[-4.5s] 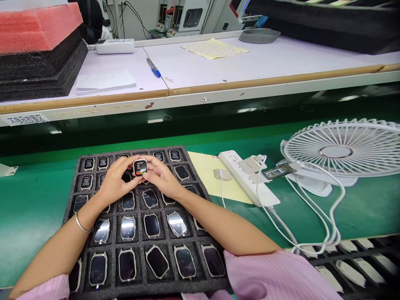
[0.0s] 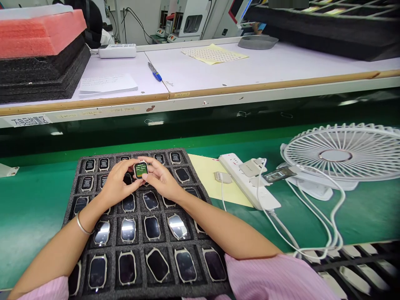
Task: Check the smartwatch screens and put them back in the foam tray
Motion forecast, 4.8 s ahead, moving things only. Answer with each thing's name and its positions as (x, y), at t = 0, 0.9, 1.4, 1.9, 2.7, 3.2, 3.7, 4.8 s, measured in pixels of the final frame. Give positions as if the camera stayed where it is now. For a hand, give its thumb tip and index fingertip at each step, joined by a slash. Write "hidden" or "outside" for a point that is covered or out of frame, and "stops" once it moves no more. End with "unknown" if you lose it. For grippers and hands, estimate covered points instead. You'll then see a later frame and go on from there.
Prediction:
smartwatch with green test screen: (141, 170) (141, 170) (141, 170) (133, 163) (136, 167) (137, 163) stops
silver smartwatch with dark screen: (182, 174) (182, 174) (182, 174) (182, 174) (182, 174) (182, 176) (181, 178) (120, 198)
silver smartwatch with startup logo: hidden hidden hidden hidden hidden (162, 181) (162, 181) (114, 182)
left hand: (142, 178)/(141, 162) (141, 178)/(141, 162) (140, 177)/(141, 162) (136, 172)/(132, 154) (135, 176)/(138, 156) (106, 162)/(111, 145) (151, 181)/(150, 181) (123, 182)/(120, 174)
right hand: (141, 175)/(138, 159) (141, 177)/(138, 160) (141, 176)/(138, 160) (144, 172)/(138, 158) (140, 175)/(132, 161) (145, 164)/(135, 151) (179, 169)/(184, 170) (132, 193)/(126, 177)

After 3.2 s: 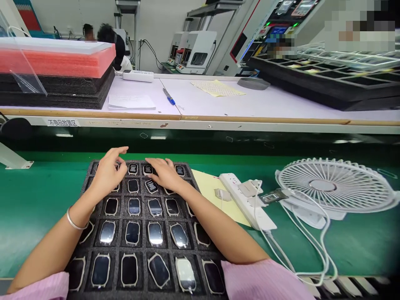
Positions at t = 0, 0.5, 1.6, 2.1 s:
silver smartwatch with dark screen: (188, 186) (186, 187) (144, 190) (146, 187)
silver smartwatch with startup logo: (169, 190) (169, 190) (127, 182) (128, 185)
left hand: (122, 164)/(127, 149) (158, 188)/(157, 188) (136, 183)/(132, 176) (135, 187)/(132, 177)
right hand: (152, 171)/(145, 158) (184, 180)/(188, 182) (147, 192)/(139, 179) (150, 192)/(141, 180)

